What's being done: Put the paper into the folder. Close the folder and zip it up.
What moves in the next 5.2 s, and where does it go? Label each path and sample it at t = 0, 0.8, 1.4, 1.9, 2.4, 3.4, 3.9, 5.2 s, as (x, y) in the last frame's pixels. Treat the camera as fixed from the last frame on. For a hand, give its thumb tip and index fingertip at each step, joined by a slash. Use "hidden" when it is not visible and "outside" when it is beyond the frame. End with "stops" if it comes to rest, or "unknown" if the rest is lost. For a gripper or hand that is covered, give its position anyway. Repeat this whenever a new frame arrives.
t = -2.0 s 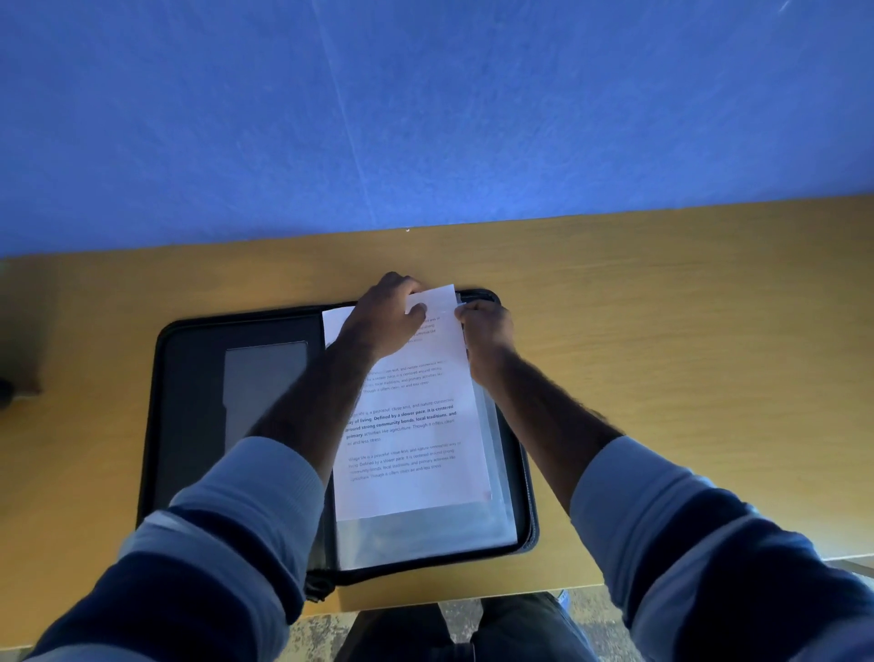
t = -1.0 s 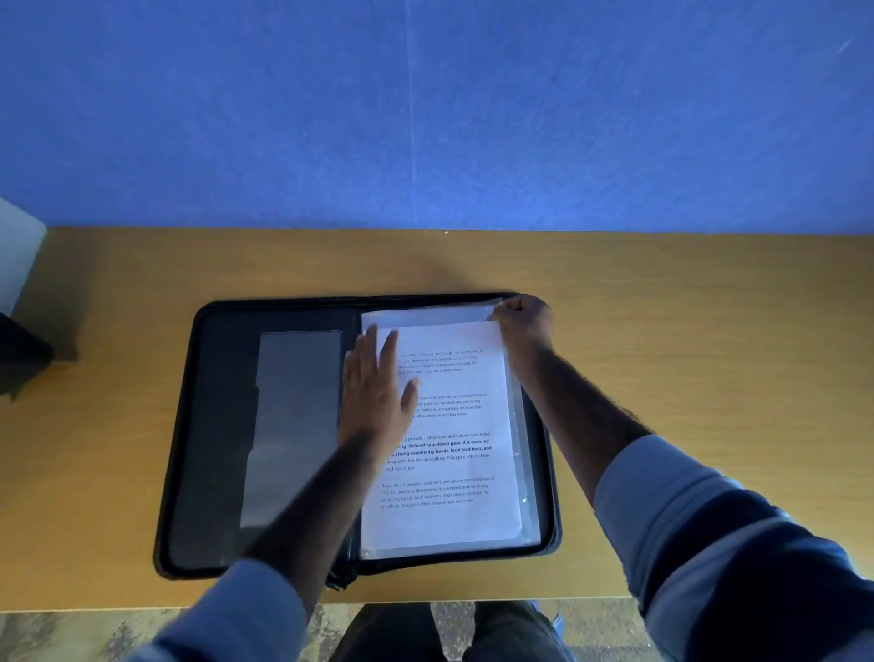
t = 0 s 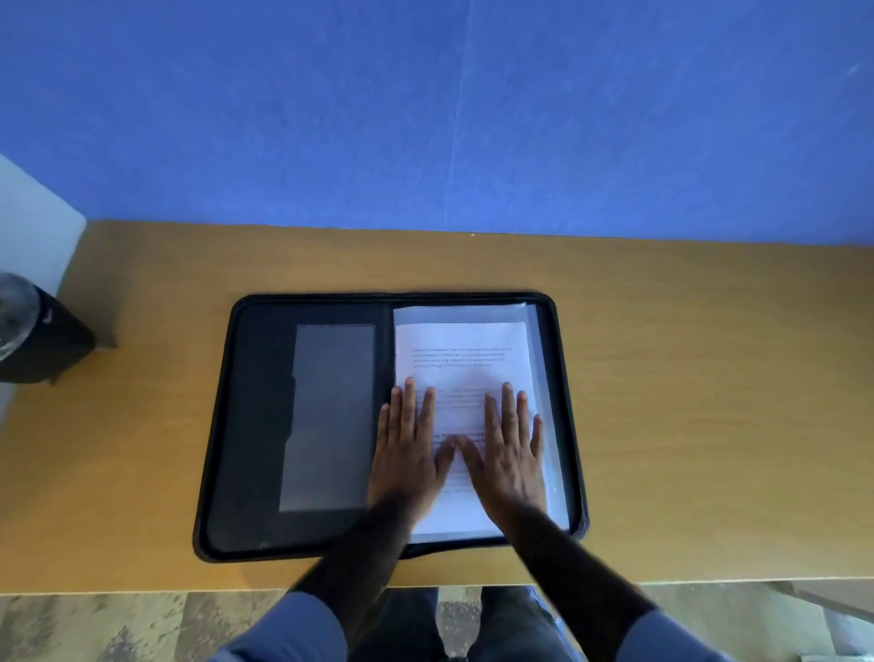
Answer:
maroon and black zip folder: (389, 420) (389, 420) (396, 422) (374, 437) (406, 460) (494, 417) (492, 419) (493, 397)
left hand: (452, 436)/(424, 389) (372, 464)/(332, 424) (211, 458)/(198, 449) (172, 410)/(187, 417) (257, 418)/(312, 377) (468, 477)/(437, 420) (465, 481)/(425, 423) (381, 540)/(383, 530)
right hand: (467, 436)/(498, 393) (485, 444)/(513, 401) (452, 460)/(488, 414) (274, 452)/(311, 401) (269, 391)/(312, 343) (584, 448)/(576, 426) (579, 457)/(569, 436) (382, 553)/(409, 541)

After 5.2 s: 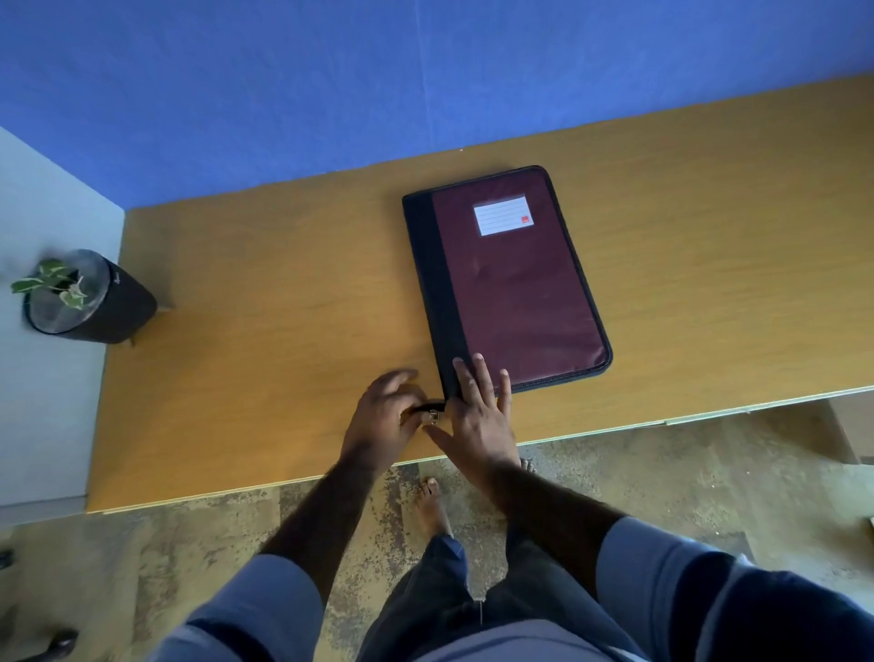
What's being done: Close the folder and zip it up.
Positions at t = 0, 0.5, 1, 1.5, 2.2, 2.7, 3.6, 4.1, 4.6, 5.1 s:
left hand: (426, 415)/(426, 408) (420, 423)/(419, 416) (420, 420)/(415, 419) (427, 420)/(424, 414) (425, 413)/(419, 416) (426, 411)/(418, 419) (616, 359)/(575, 307) (620, 351)/(579, 308) (613, 359)/(580, 312) (613, 369)/(580, 321)
right hand: (428, 422)/(451, 415) (439, 417)/(444, 428) (472, 416)/(472, 423) (450, 422)/(450, 429) (546, 393)/(547, 406) (617, 368)/(617, 374) (615, 361)/(616, 358) (618, 349)/(623, 352) (610, 313)/(614, 316) (597, 243)/(595, 247)

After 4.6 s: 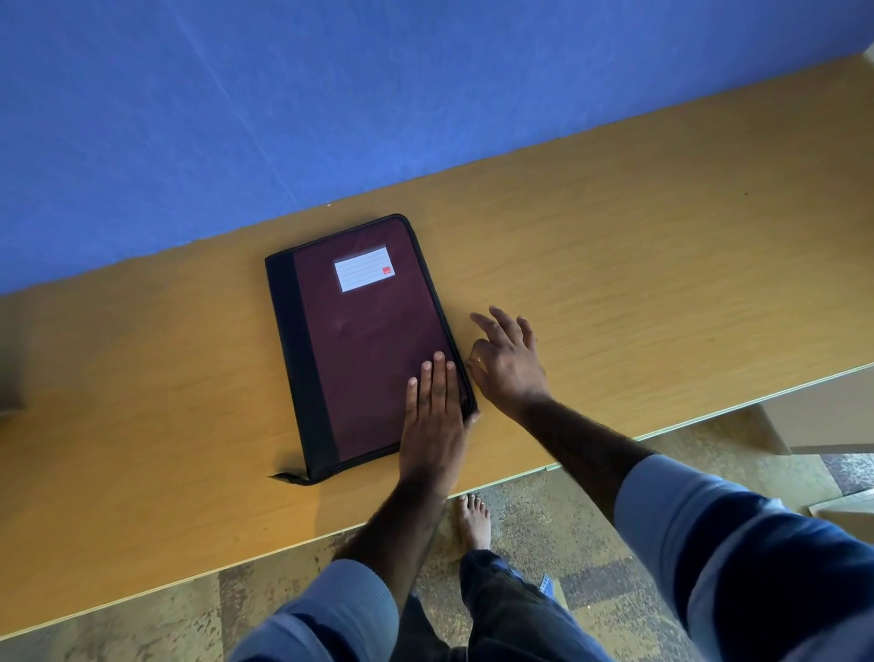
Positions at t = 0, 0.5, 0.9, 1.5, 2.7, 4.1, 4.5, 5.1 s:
maroon and black zip folder: (367, 343) (374, 346) (371, 342) (373, 346) (381, 350) (383, 353) (385, 353) (373, 349)
left hand: (478, 412)/(442, 366) (479, 421)/(444, 374) (440, 352)/(411, 309) (394, 250)/(381, 224) (406, 210)/(393, 223) (291, 243)/(287, 246) unknown
right hand: (475, 362)/(481, 364) (455, 292)/(456, 295) (450, 292)/(449, 299) (445, 280)/(438, 284) (406, 213)/(410, 214) (425, 240)/(428, 241) (423, 244)/(426, 242) (434, 297)/(429, 290)

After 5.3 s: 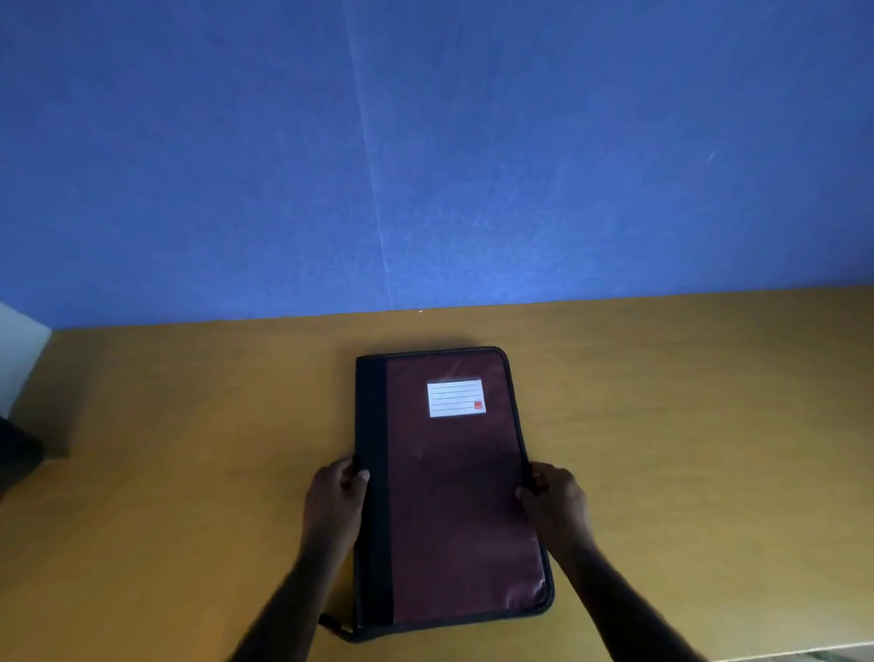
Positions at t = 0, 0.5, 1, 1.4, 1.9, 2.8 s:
maroon and black zip folder: (448, 482) (442, 457) (437, 431) (437, 425) stops
left hand: (365, 470)/(352, 459) (354, 441)/(342, 429) (357, 416)/(345, 406) (357, 415)/(344, 401) (367, 431)/(347, 407) (416, 464)/(386, 426)
right hand: (517, 498)/(517, 476) (531, 470)/(518, 438) (523, 448)/(509, 422) (520, 439)/(507, 413) (509, 435)/(513, 405) (456, 470)/(480, 429)

